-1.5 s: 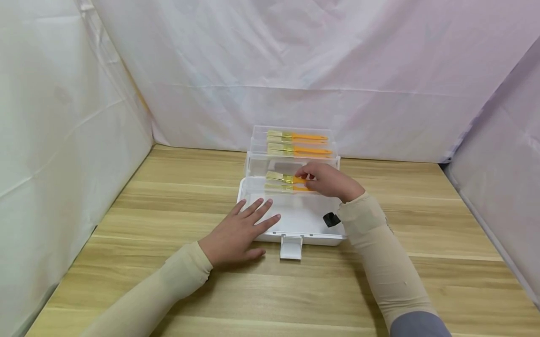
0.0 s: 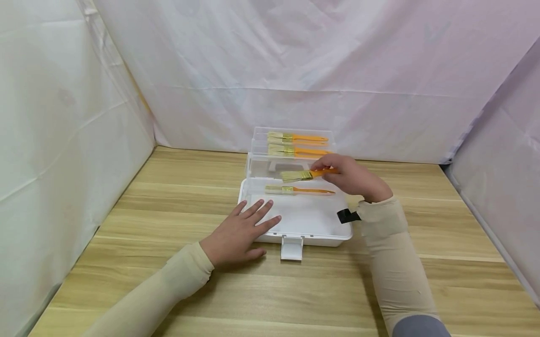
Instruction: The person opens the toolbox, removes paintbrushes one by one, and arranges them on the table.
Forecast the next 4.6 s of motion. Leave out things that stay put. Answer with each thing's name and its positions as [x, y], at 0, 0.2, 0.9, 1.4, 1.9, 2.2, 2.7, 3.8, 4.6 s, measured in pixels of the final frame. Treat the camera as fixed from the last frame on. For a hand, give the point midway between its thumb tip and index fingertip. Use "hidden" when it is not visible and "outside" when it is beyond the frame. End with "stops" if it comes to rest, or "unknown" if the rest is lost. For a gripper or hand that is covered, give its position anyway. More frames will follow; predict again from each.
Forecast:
orange-handled paintbrush: [314, 174] [321, 172] [362, 166] [374, 170] [370, 173] [369, 174] stops
right hand: [319, 174] [326, 173] [366, 166] [378, 170] [376, 174] [373, 174] [374, 175] [359, 166] [314, 184]

